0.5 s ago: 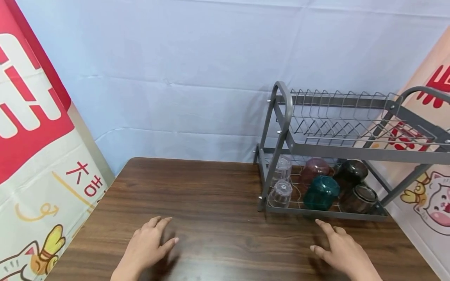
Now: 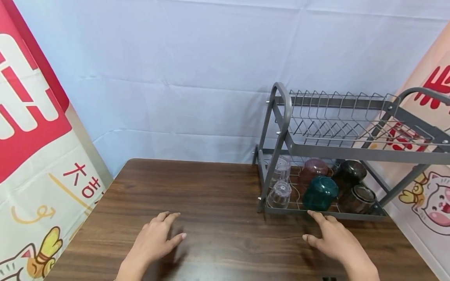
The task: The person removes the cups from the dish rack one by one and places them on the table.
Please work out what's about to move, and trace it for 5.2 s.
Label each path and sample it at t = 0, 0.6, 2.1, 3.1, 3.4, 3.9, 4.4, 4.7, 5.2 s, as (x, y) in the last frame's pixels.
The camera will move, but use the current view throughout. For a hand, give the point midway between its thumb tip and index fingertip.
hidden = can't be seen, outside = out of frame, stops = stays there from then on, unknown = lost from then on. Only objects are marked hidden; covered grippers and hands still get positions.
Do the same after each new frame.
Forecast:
left hand: (188, 223) (197, 220) (227, 211) (241, 211) (245, 214) (249, 215) (251, 214) (252, 213) (257, 211)
right hand: (309, 224) (299, 213) (288, 191) (278, 188) (277, 189) (277, 190) (282, 190) (284, 189) (290, 195)

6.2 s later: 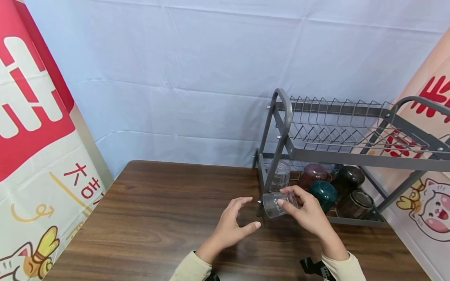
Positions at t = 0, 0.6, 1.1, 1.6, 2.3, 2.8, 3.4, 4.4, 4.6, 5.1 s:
small clear glass: (278, 205) (269, 207) (260, 210) (257, 210) (245, 207) (235, 205) (222, 202) (198, 192) (194, 191) (186, 189)
left hand: (261, 210) (259, 205) (261, 208) (259, 207) (251, 203) (244, 202) (231, 199) (206, 190) (202, 188) (194, 185)
right hand: (285, 197) (279, 199) (270, 204) (270, 202) (266, 211) (271, 210) (278, 201) (283, 183) (282, 181) (282, 177)

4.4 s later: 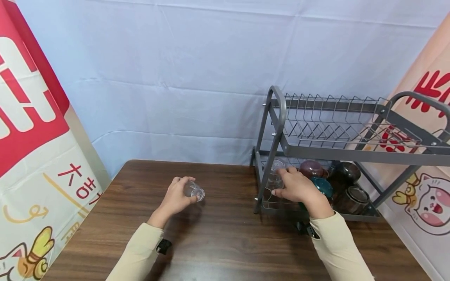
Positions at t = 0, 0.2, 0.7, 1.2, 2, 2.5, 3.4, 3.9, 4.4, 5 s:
small clear glass: (194, 191) (190, 190) (182, 188) (178, 187) (172, 184) (170, 184) (171, 185) (170, 185) (166, 185) (166, 185)
left hand: (202, 189) (198, 187) (190, 184) (187, 181) (180, 179) (179, 178) (180, 178) (180, 178) (179, 175) (180, 181)
right hand: (279, 181) (278, 178) (278, 174) (277, 169) (277, 165) (277, 166) (274, 164) (272, 165) (275, 164) (277, 167)

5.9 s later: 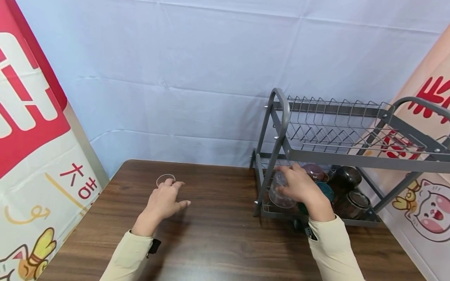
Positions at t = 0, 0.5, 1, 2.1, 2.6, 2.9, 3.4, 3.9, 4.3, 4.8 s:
large clear glass tumbler: (283, 191) (284, 196) (283, 202) (273, 207) (269, 208) (265, 207) (260, 204) (255, 201) (250, 201) (250, 202)
left hand: (192, 192) (201, 194) (210, 201) (232, 207) (243, 210) (245, 210) (248, 208) (247, 203) stops
right hand: (281, 178) (283, 183) (282, 190) (274, 196) (272, 197) (271, 197) (271, 194) (271, 192) (269, 193) (267, 194)

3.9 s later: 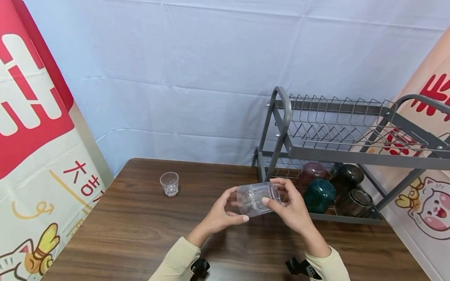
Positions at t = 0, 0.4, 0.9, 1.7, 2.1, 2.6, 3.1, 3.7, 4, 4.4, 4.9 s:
large clear glass tumbler: (257, 199) (253, 199) (252, 200) (247, 200) (238, 197) (226, 194) (216, 192) (211, 189) (206, 186) (202, 184) (198, 183)
left hand: (249, 201) (247, 197) (249, 200) (246, 199) (240, 195) (230, 192) (221, 189) (217, 186) (214, 183) (210, 180) (207, 178)
right hand: (273, 190) (271, 191) (269, 192) (267, 194) (268, 200) (270, 204) (279, 199) (289, 192) (297, 187) (300, 186) (307, 186)

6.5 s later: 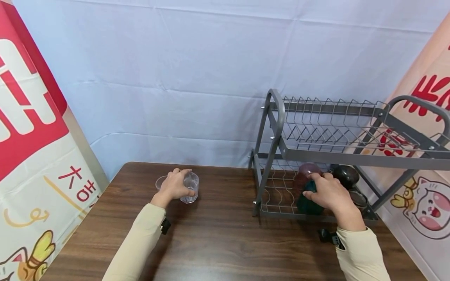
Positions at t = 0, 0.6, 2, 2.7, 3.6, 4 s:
teal glass cup: (311, 199) (311, 199) (310, 198) (301, 202) (279, 208) (270, 210)
left hand: (199, 181) (198, 180) (204, 187) (212, 195) (224, 206) (234, 210)
right hand: (312, 185) (310, 189) (310, 185) (302, 189) (285, 194) (278, 195)

